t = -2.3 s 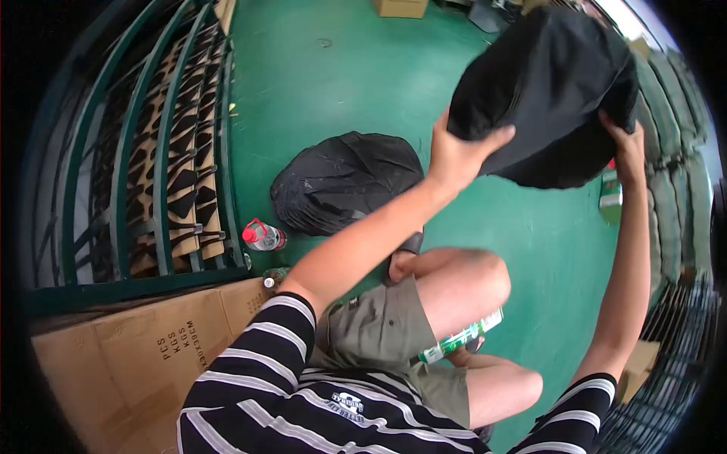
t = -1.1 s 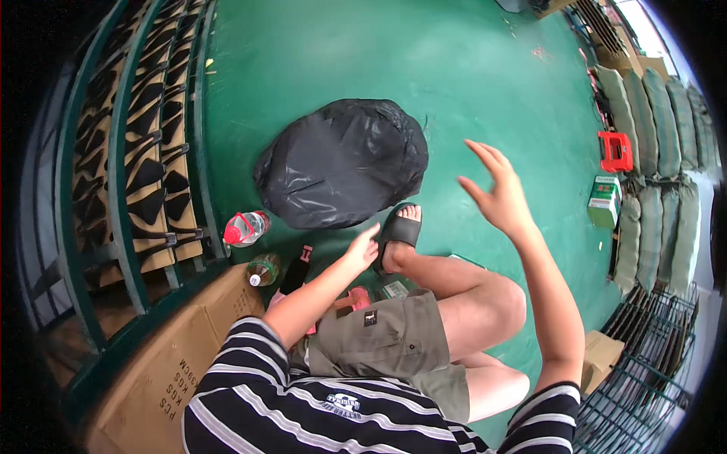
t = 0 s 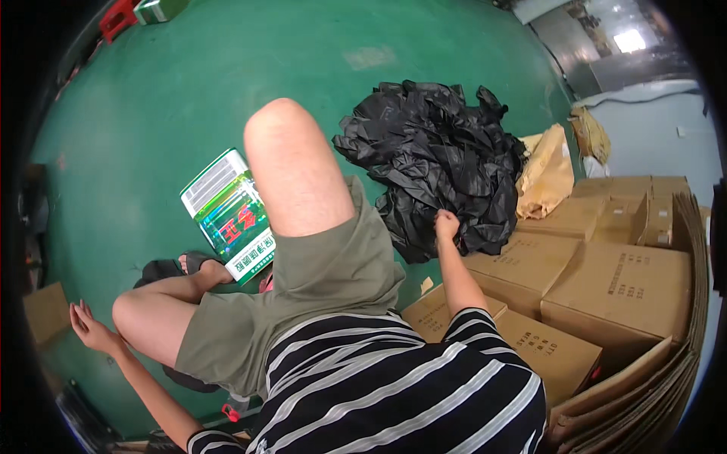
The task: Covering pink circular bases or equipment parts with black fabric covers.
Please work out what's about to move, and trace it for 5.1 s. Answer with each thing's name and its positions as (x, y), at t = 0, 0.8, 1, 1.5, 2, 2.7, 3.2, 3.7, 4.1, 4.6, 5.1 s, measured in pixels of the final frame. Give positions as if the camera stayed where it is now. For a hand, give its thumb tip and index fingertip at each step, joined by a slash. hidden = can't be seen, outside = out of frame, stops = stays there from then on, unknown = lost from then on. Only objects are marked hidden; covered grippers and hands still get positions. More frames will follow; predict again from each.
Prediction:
black fabric cover: (437, 221) (429, 213) (461, 190) (121, 150) (150, 171) (123, 132) (130, 170) (150, 146) (142, 193) (148, 188) (145, 187)
left hand: (76, 309)/(73, 303) (133, 278)/(132, 269) (153, 268)/(154, 260) (134, 172)/(81, 175) (121, 158)/(129, 176) (118, 147)/(111, 132) (100, 153)/(111, 148) (111, 153)/(117, 147) (115, 166)/(121, 175) (111, 179)/(124, 185) (102, 204)/(112, 202)
right hand: (437, 210)/(436, 212) (432, 210)/(439, 209) (481, 167)/(481, 171) (125, 112)/(110, 105) (147, 110)/(163, 118) (128, 91)/(130, 76) (146, 112)/(127, 113) (151, 93)/(156, 106) (156, 150)/(166, 160) (169, 146)/(166, 173) (184, 99)/(173, 119)

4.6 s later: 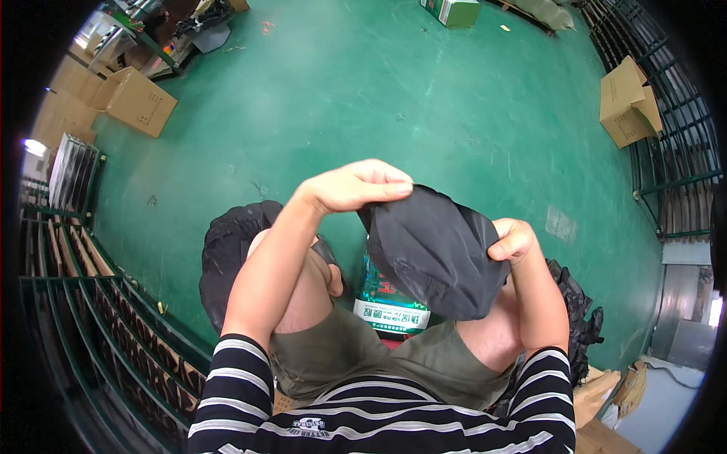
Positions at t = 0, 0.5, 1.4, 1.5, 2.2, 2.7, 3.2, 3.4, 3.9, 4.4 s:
black fabric cover: (435, 250) (430, 241) (415, 332) (419, 336) (396, 290) (398, 264) (397, 260) (389, 266) (394, 267) (390, 262)
left hand: (408, 191)/(410, 209) (369, 188)/(379, 200) (337, 282)/(347, 295) (358, 310)/(350, 323) (362, 239)/(369, 245) (371, 205)/(376, 211) (353, 223)/(356, 239) (345, 239)/(342, 254) (348, 259)/(354, 272) (343, 265)/(351, 273)
right hand: (487, 252)/(454, 252) (516, 220)/(497, 224) (479, 312)/(496, 295) (493, 329)/(501, 326) (441, 261)/(439, 265) (443, 221)/(438, 223) (447, 248)/(441, 259) (438, 255)/(434, 268) (439, 273)/(433, 282) (438, 279)/(431, 289)

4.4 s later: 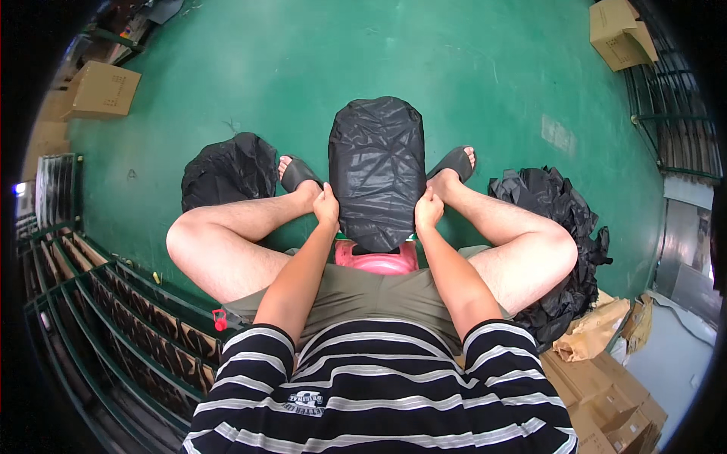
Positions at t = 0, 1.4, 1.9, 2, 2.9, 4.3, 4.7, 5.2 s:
left hand: (327, 183)/(337, 192) (378, 248)/(400, 229) (383, 189)/(377, 166) (356, 141)/(331, 127) (370, 190)/(359, 160) (362, 209)/(349, 169) (369, 232)/(347, 178) (354, 227)/(346, 178)
right hand: (431, 187)/(425, 199) (416, 138)/(428, 122) (418, 132)/(437, 125) (416, 132)/(432, 126) (400, 182)/(422, 161) (394, 215)/(424, 167) (393, 231)/(410, 175) (400, 233)/(407, 176)

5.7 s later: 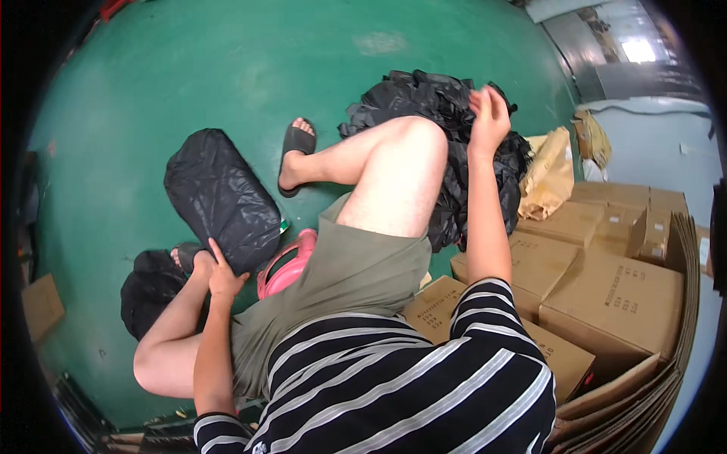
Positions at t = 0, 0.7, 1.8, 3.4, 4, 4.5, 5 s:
black fabric cover: (223, 201) (230, 195) (140, 220) stops
black fabric cover: hidden (450, 207) (154, 261) (186, 253) (228, 275) (235, 297) (241, 297)
left hand: (243, 275)/(206, 240) (236, 268)/(220, 245) (134, 263)/(145, 234) (132, 225)/(137, 215) (183, 234)/(225, 231) (165, 311)/(183, 277) (183, 330)/(201, 305)
right hand: (485, 93)/(483, 87) (430, 191)/(443, 194) (198, 334)/(202, 314) (222, 196)/(225, 184) (170, 211)/(193, 236) (256, 206)/(254, 216) (301, 217)/(290, 224)

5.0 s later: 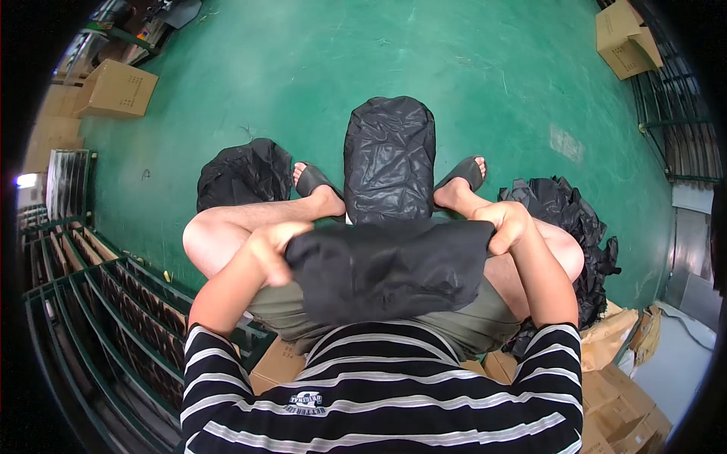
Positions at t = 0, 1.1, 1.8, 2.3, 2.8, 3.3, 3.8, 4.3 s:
black fabric cover: (389, 270) (390, 259) (388, 191) (396, 167) (389, 169) stops
left hand: (308, 254)/(337, 245) (285, 227)/(336, 239) (334, 134)/(347, 138) (357, 106)/(364, 110) (340, 124)/(339, 128) (340, 131)/(343, 136) (333, 141)/(331, 153) (339, 178)/(336, 190)
right hand: (485, 251)/(462, 245) (514, 216)/(504, 231) (434, 138)/(427, 141) (426, 103)/(425, 104) (439, 131)/(436, 140) (438, 146)/(438, 160) (438, 150)/(439, 165) (437, 175)/(442, 186)

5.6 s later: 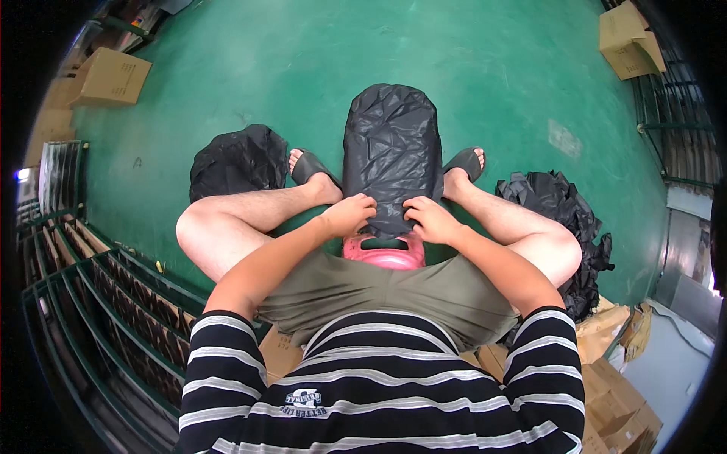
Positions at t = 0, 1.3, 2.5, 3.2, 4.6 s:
black fabric cover: hidden hidden hidden (551, 278) (597, 298)
left hand: (367, 227)/(373, 217) (393, 207)/(394, 174) (385, 166)/(379, 139) (371, 190)/(377, 162) (390, 200)/(394, 176)
right hand: (417, 228)/(408, 219) (399, 176)/(421, 152) (380, 213)/(397, 182) (546, 281)/(553, 288) (638, 297)/(641, 300)

